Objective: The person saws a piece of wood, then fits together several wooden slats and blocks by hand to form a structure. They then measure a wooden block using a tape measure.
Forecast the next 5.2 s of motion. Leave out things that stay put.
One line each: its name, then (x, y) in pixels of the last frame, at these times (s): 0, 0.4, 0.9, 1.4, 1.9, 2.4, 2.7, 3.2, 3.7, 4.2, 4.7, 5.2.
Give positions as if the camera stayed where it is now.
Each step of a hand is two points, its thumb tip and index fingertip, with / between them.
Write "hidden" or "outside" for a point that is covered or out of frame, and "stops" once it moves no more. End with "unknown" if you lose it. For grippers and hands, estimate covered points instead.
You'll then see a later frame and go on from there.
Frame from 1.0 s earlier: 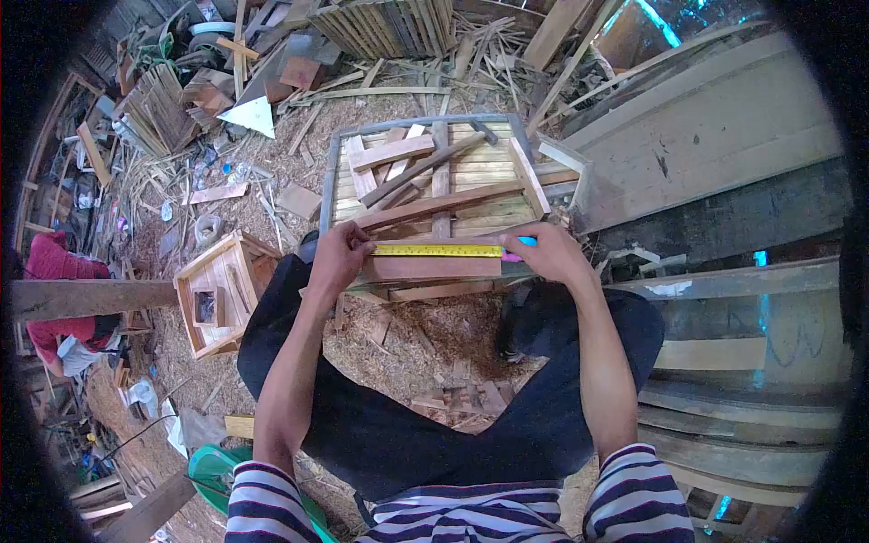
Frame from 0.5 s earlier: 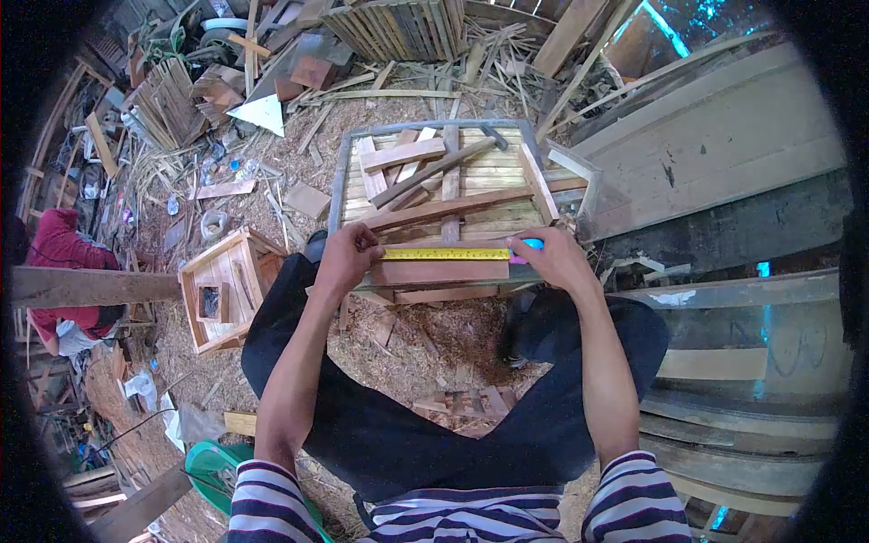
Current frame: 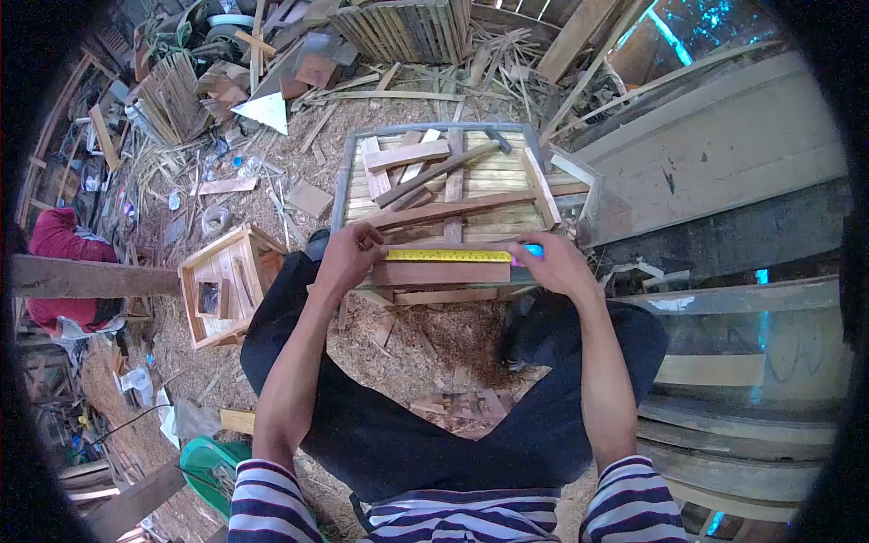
blue and pink tape measure with yellow blade: (525, 252) (526, 255) (525, 258) (525, 249) (525, 254) (520, 259) (513, 265) (514, 273) (515, 281) stops
left hand: (383, 250)/(375, 243) (383, 249)/(375, 245) (383, 250)/(376, 244) (382, 252)/(376, 244) (386, 252)/(378, 242) (384, 251)/(377, 239) (389, 242)/(385, 232) (336, 254)/(333, 238) (212, 306)/(210, 303) (214, 307)/(211, 301) (178, 299)/(169, 292) (311, 240)/(303, 216)
right hand: (514, 244)/(525, 243) (517, 250)/(524, 249) (514, 249)/(520, 250) (513, 242)/(520, 241) (510, 249)/(521, 239) (504, 280)/(517, 236) (491, 288)/(508, 240) (453, 262)/(454, 225) (250, 281)/(244, 280) (229, 291)/(218, 289) (192, 293)/(185, 287) (344, 236)/(346, 229)

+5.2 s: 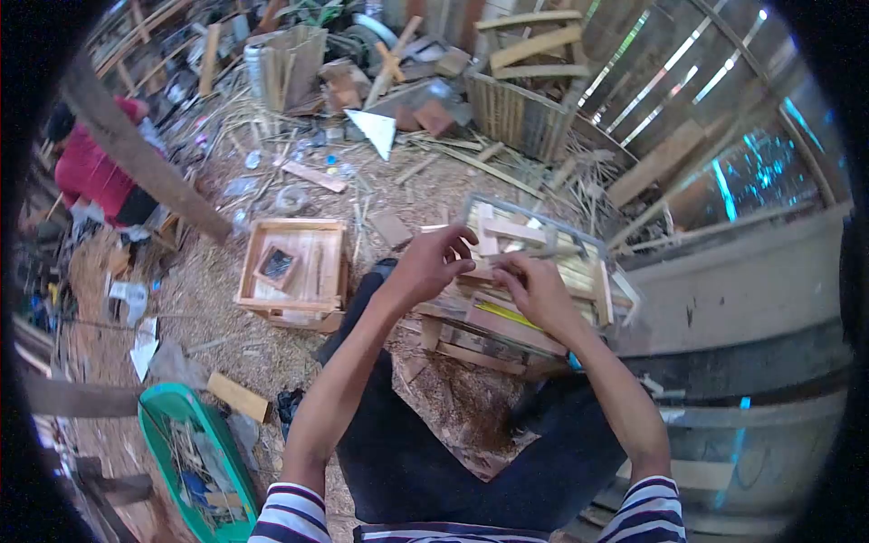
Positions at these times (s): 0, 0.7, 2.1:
blue and pink tape measure with yellow blade: (574, 360) (583, 351) (586, 339)
left hand: (474, 265)/(472, 244) (505, 301)/(510, 290) (482, 301)/(482, 292)
right hand: (500, 274)/(499, 270) (594, 356)/(595, 352) (585, 349)/(599, 331)

